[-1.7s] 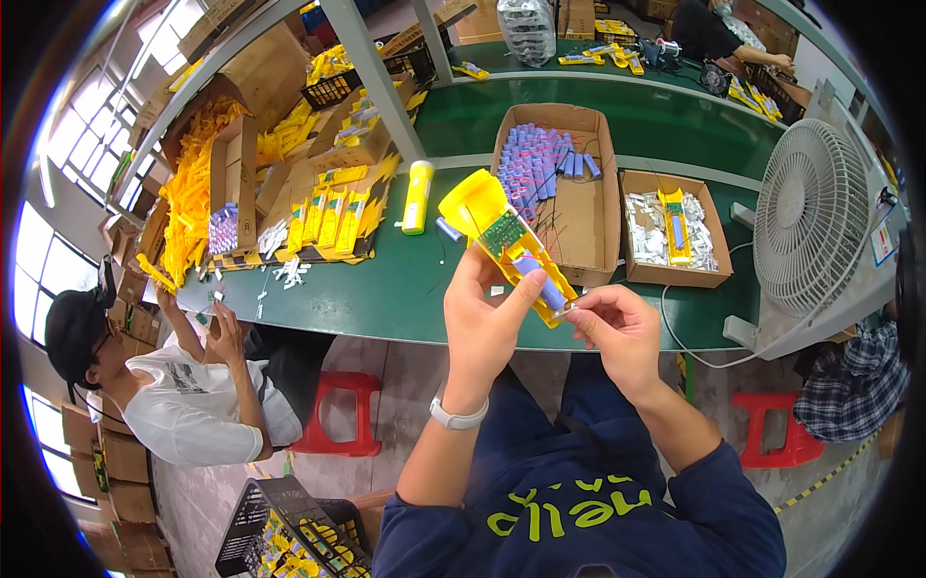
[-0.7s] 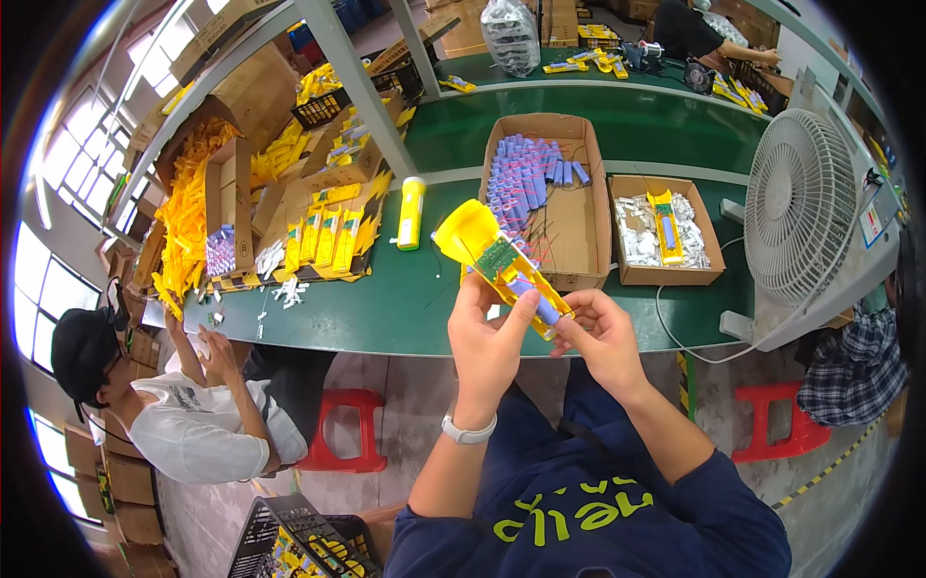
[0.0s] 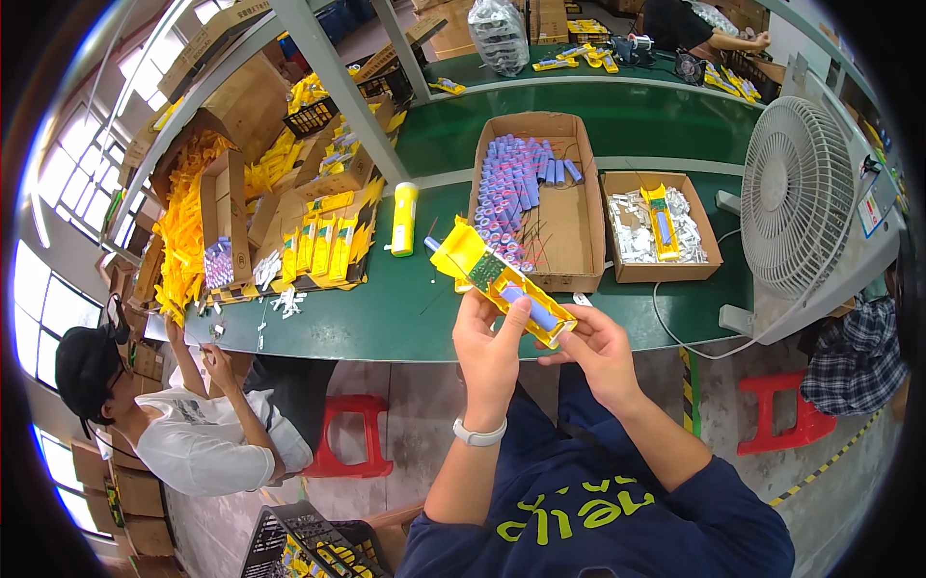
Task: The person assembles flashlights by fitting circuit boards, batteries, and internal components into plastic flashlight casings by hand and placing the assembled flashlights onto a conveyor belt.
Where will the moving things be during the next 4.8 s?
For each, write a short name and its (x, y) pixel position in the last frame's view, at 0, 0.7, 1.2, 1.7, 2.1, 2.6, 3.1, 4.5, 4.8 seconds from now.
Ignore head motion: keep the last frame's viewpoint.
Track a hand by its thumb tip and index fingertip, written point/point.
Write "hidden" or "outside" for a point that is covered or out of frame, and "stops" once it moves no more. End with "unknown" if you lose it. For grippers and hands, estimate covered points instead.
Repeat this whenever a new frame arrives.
small white plastic piece: hidden (580, 297) (572, 311) (562, 325) (554, 338) (549, 350) (546, 351) (563, 334) (564, 335)
left hand: (527, 300)/(509, 280) (532, 303)/(508, 285) (509, 293)/(501, 285) (510, 291)/(502, 284) (515, 297)/(504, 288) (519, 296)/(505, 283) (523, 300)/(508, 289) (536, 305)/(514, 290) (540, 305)/(516, 289)
right hand: (561, 331)/(557, 312) (565, 335)/(575, 304) (587, 328)/(594, 304) (577, 339)/(578, 314) (567, 337)/(561, 317) (561, 338)/(564, 322) (562, 356)/(555, 347) (566, 336)/(571, 329) (574, 332)/(573, 328)

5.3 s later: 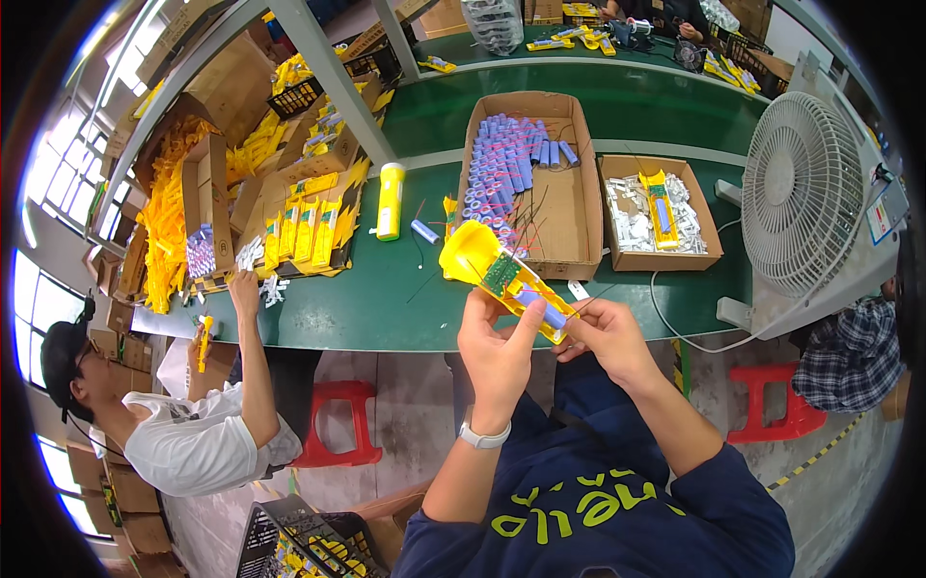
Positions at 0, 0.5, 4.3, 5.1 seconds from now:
yellow flashlight casing with circuit board and battery: (511, 282) (502, 287) (456, 304) (542, 257)
left hand: (538, 302)/(510, 279) (522, 306)/(504, 286) (482, 333)/(461, 305) (535, 308)/(527, 273)
right hand: (563, 321)/(558, 314) (547, 337)/(542, 337) (594, 376)/(591, 359) (568, 291)/(562, 284)

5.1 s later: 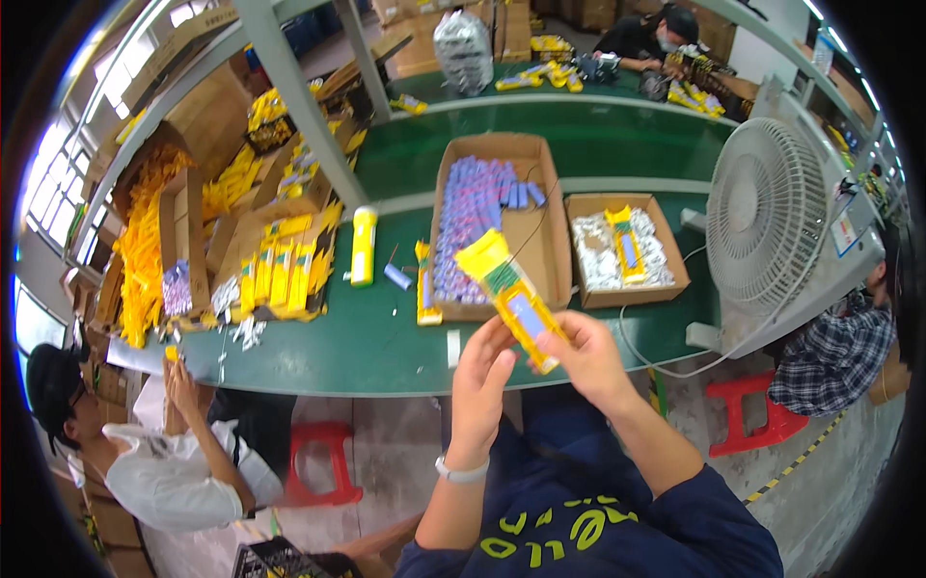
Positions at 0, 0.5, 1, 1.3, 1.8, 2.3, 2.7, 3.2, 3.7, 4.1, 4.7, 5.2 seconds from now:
yellow flashlight casing with circuit board and battery: (514, 301) (595, 142) (591, 135) (578, 132) (598, 133) stops
yellow flashlight casing with circuit board: (301, 275) (301, 275) (301, 275) (301, 275) (315, 269) (440, 346) (487, 344) (496, 344) (498, 359) (509, 367) stops
left hand: (509, 351)/(500, 317) (389, 364)/(399, 358) (326, 291)/(321, 287) (306, 284)/(293, 279) (323, 295)/(303, 288) (472, 400)/(429, 320) (505, 400)/(465, 319) (514, 401)/(487, 320) (505, 409)/(490, 334) (510, 419)/(503, 338) (497, 375)/(504, 351) (504, 375)/(511, 356)
right hand: (540, 333)/(534, 327) (593, 132)/(596, 147) (591, 138)/(604, 149) (579, 113)/(594, 127) (501, 206)/(496, 209) (472, 384)/(473, 371) (517, 376)/(519, 369) (506, 382)/(508, 374) (503, 388)/(512, 383) (513, 390)/(518, 379) (521, 391)/(519, 382) (518, 384)/(530, 336)

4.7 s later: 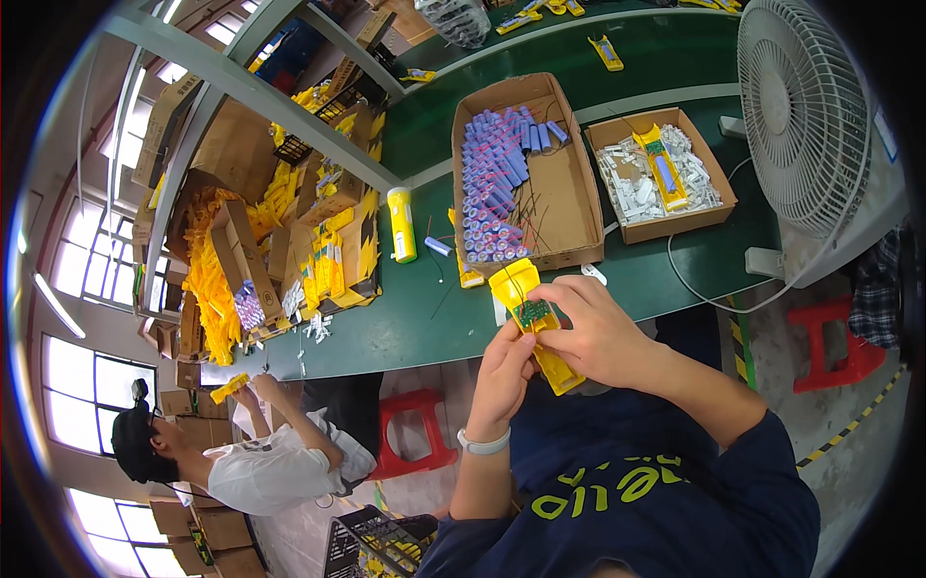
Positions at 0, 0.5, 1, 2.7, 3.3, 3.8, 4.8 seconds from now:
yellow flashlight casing with circuit board: (538, 324) (540, 326) (537, 321) (511, 324) (497, 334) (478, 332) (430, 336)
left hand: (529, 333)/(538, 306) (539, 333)/(545, 311) (535, 328)/(538, 324) (511, 333)/(516, 324) (490, 341)/(494, 331) (474, 340)/(479, 329) (445, 335)/(452, 329)
right hand: (553, 349)/(550, 340) (551, 341)/(557, 289) (550, 349)/(554, 320) (607, 445)/(584, 442) (626, 497)/(612, 473) (604, 269)/(617, 281) (524, 167)/(522, 147)

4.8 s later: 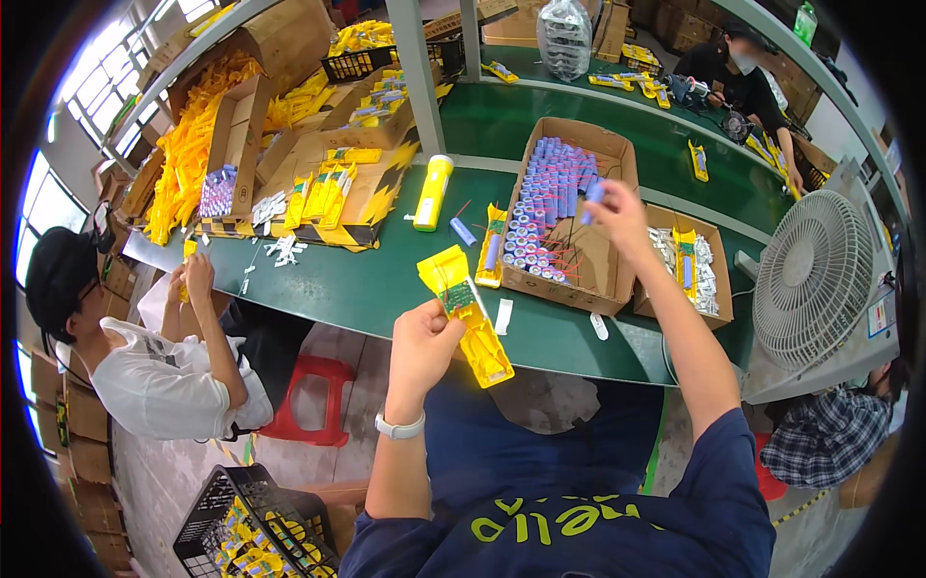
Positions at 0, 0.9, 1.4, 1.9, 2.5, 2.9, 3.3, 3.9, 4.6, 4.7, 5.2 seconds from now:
yellow flashlight casing with circuit board: (466, 315) (531, 309) (527, 311) (544, 310) (524, 314) (515, 308) (525, 311) (500, 300) (532, 298) stops
purple cylindrical battery: (592, 202) (543, 340) (538, 339) (557, 335) (541, 340) (535, 335) (533, 325) (525, 316) (557, 318) stops
small white plastic piece: hidden hidden hidden hidden hidden (663, 243) (668, 301) (616, 399) (593, 346) stops
left hand: (457, 320)/(463, 317) (528, 318)/(528, 317) (523, 322)/(530, 312) (545, 328)/(553, 310) (532, 314)/(532, 305) (523, 310)/(524, 296) (547, 328)/(531, 292) (555, 326)/(502, 279) (588, 335)/(539, 281) stops
right hand: (587, 206)/(592, 189) (543, 356)/(541, 322) (536, 347)/(530, 310) (558, 336)/(553, 305) (648, 256)/(646, 252) (663, 244)/(664, 239) (676, 294)/(667, 284) (624, 416)/(623, 402) (599, 351)/(605, 342) stops

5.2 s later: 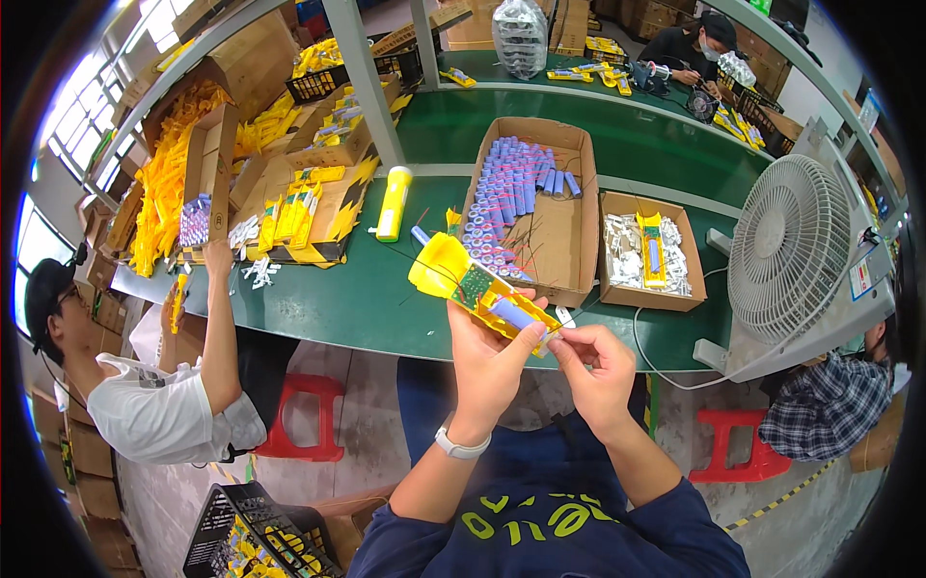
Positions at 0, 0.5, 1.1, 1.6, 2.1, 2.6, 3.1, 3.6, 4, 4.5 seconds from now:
yellow flashlight casing with circuit board: (485, 295) (486, 297) (528, 275) (642, 158) (643, 148) (629, 139) stops
yellow flashlight casing with circuit board: (301, 214) (301, 214) (301, 214) (301, 214) (299, 215) (324, 215) (416, 260) (434, 264) (457, 265) (479, 269)
purple cylindrical battery: (512, 314) (513, 318) (541, 297) (645, 159) (647, 151) (632, 140) stops
left hand: (543, 326)/(491, 277) (544, 332)/(491, 281) (545, 316)/(526, 275) (381, 235)/(382, 231) (306, 225)/(286, 224) (354, 222)/(324, 202) (372, 260)/(423, 241) (400, 270)/(439, 239) (430, 264)/(451, 237) (484, 296)/(484, 271)
right hand: (553, 344)/(559, 336) (552, 344)/(566, 323) (556, 330)/(553, 325) (650, 168)/(647, 168) (649, 161)/(651, 170) (505, 147)/(502, 145) (436, 328)/(442, 299) (458, 315)/(465, 305) (481, 302)/(486, 295) (490, 322)/(497, 312)

